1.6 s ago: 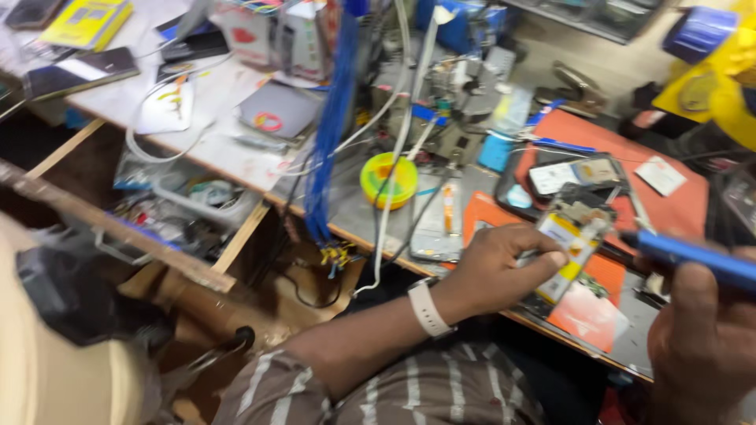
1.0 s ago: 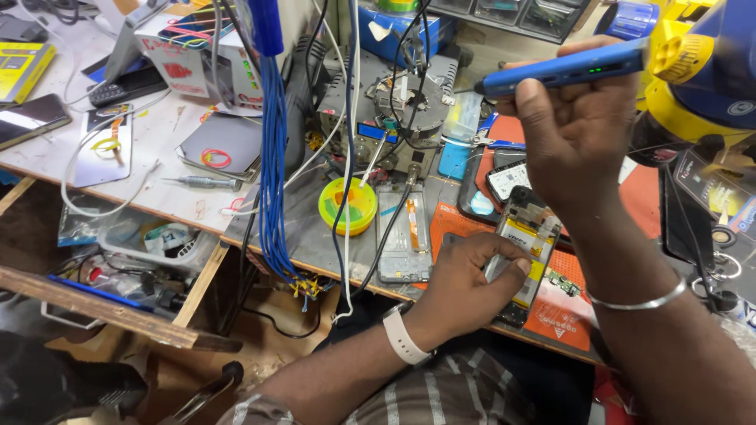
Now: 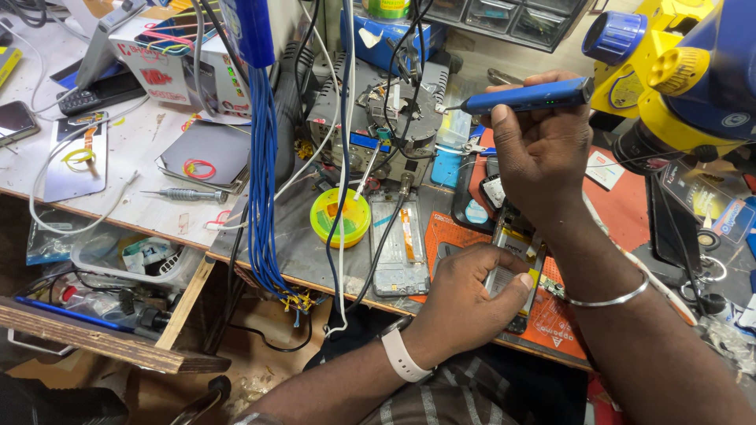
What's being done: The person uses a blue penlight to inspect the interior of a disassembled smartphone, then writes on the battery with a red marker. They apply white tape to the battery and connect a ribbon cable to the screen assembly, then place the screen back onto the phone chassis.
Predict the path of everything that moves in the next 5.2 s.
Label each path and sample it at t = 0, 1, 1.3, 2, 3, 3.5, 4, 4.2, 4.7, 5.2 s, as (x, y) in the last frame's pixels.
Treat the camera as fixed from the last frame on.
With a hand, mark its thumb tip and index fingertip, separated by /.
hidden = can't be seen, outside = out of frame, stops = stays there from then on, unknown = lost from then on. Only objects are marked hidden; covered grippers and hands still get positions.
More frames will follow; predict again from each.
blue pen-shaped tool: (526, 97) (529, 101) (531, 103) (525, 108) (528, 111) (518, 114) stops
right hand: (499, 113)/(531, 89) (500, 116)/(533, 87) (499, 118)/(532, 89) (497, 123)/(530, 95) stops

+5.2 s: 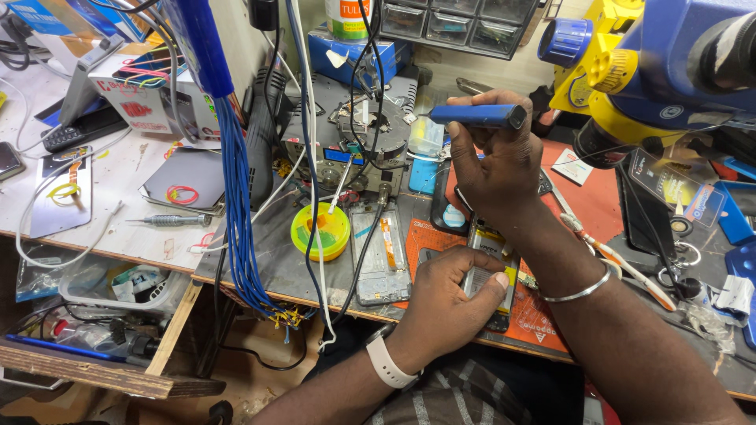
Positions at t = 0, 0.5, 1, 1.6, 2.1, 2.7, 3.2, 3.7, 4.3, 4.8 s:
blue pen-shaped tool: (476, 114) (544, 115) (628, 285) (590, 296) (598, 292) (597, 293) (594, 292) (598, 292) (588, 310) (582, 311)
opened smartphone with yellow-edged battery: (490, 269) (489, 257) (479, 256) (481, 257) (489, 261) (487, 260) (484, 261) (485, 261) (461, 231) (463, 228)
left hand: (501, 279)/(498, 270) (498, 274)/(493, 262) (489, 279)/(483, 263) (483, 274)/(481, 269) (485, 281)/(485, 275) (483, 282)/(484, 276) (485, 286)/(483, 279) (485, 288)/(484, 275) (448, 282)/(459, 216) (450, 282)/(462, 217)
right hand: (453, 125)/(478, 102) (515, 131)/(548, 108) (603, 286)/(643, 260) (563, 302)/(598, 276) (571, 299)/(603, 274) (571, 300)/(600, 272) (569, 299)/(597, 271) (574, 301)/(599, 273) (559, 310)/(595, 290) (553, 315)/(587, 292)

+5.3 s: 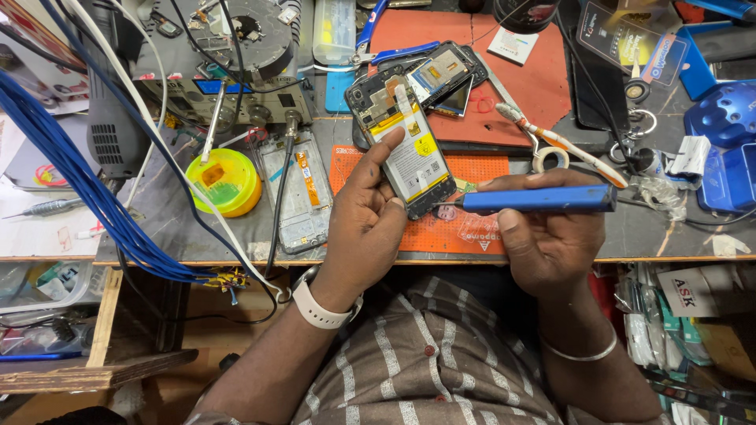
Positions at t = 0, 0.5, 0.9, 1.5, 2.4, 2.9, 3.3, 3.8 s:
blue pen-shaped tool: (535, 199) (509, 207) stops
right hand: (507, 208)/(536, 176) (483, 218)/(507, 188) stops

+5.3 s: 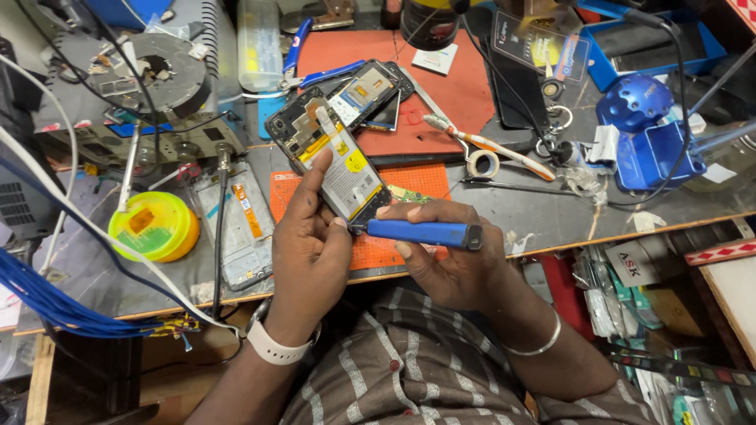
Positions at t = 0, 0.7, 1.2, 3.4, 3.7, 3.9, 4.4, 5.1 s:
blue pen-shaped tool: (423, 233) (414, 235) (411, 230) (466, 88) stops
opened smartphone with yellow-edged battery: (330, 161) (326, 162) (328, 160) (356, 183) (350, 184) (371, 199) (403, 233) (393, 230)
black marker with red end: hidden hidden hidden hidden outside (542, 220) (491, 201) (478, 204)
red marker cap: hidden hidden hidden hidden outside (576, 9) (428, 183) (429, 168)
left hand: (342, 224)/(325, 153) (341, 223)/(324, 152) (341, 222)/(323, 150) (350, 206)/(325, 151) (345, 201)/(330, 165) (364, 224)/(349, 189) (344, 233)/(310, 183) (351, 237)/(325, 181)
right hand: (399, 242)/(416, 212) (392, 243)/(413, 218) (394, 241)/(404, 214) outside outside (512, 206)/(509, 197) (464, 223)/(469, 199) (442, 224)/(447, 204)

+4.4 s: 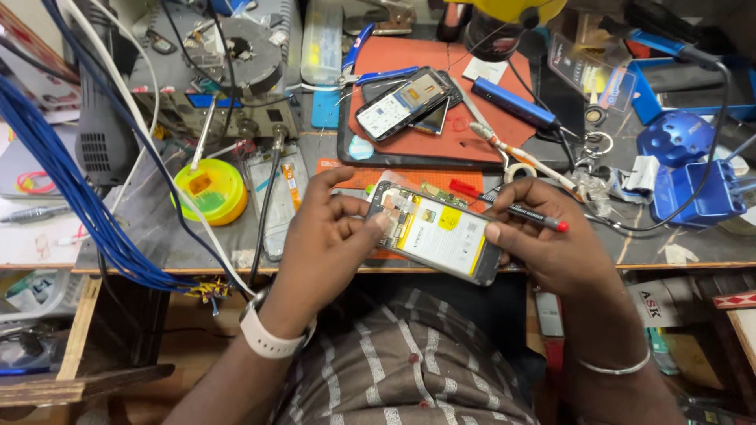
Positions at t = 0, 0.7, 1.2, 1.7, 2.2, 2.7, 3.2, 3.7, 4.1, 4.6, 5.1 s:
opened smartphone with yellow-edged battery: (435, 233) (426, 228) (422, 232) (424, 226) (418, 223) stops
black marker with red end: (523, 214) (512, 214) (503, 219) (541, 214) (543, 308) (535, 231) (471, 219) stops
red marker cap: (464, 189) (469, 175) (470, 171) (479, 183) (463, 313) (423, 276) stops
left hand: (381, 223)/(355, 173) (387, 227)/(370, 173) (404, 267)/(386, 178) (401, 253)/(382, 177) (460, 332)/(430, 321) (426, 288)/(414, 262) (426, 285)/(412, 265) stops
right hand: (495, 231)/(501, 209) (473, 229)/(481, 210) (469, 230)/(479, 210) (522, 212)/(512, 190) (518, 314)/(512, 301) (490, 237)/(500, 226) (432, 233)/(438, 224) (429, 235)/(434, 226) (427, 233)/(434, 224) (426, 228)/(435, 222) (427, 226)/(434, 220)

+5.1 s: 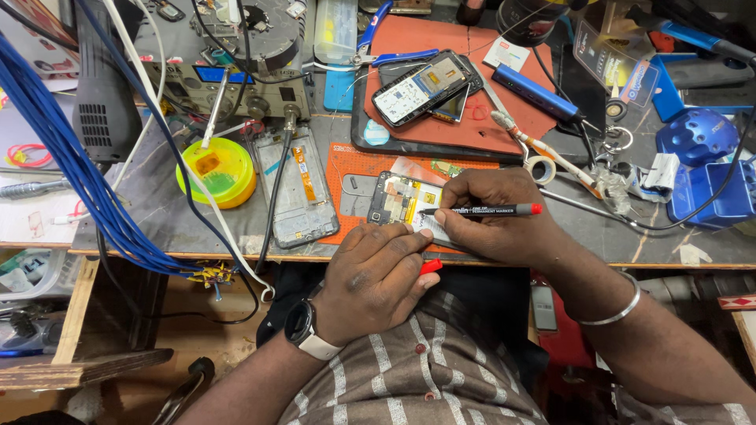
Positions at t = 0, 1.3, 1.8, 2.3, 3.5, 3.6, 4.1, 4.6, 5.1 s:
black marker with red end: (486, 210) (487, 214) (490, 203) (489, 205) (491, 203) (490, 204) (536, 254) (500, 285) (563, 211)
red marker cap: (431, 266) (430, 266) (430, 266) (429, 267) (430, 266) (429, 266) (416, 258) (433, 280) (493, 160)
left hand: (438, 277)/(422, 257) (435, 277)/(421, 257) (436, 278)/(422, 256) (437, 277)/(422, 257) (437, 277)/(423, 255) (436, 278)/(422, 256) (424, 267)/(413, 244) (433, 292)/(427, 264) (431, 275)/(406, 205)
right hand: (441, 217)/(449, 211) (442, 222)/(449, 214) (446, 210)/(453, 203) (444, 210)/(451, 203) (447, 208)/(454, 203) (447, 208)/(453, 202) (493, 264)/(497, 243) (452, 296)/(457, 276) (501, 213)/(508, 187)

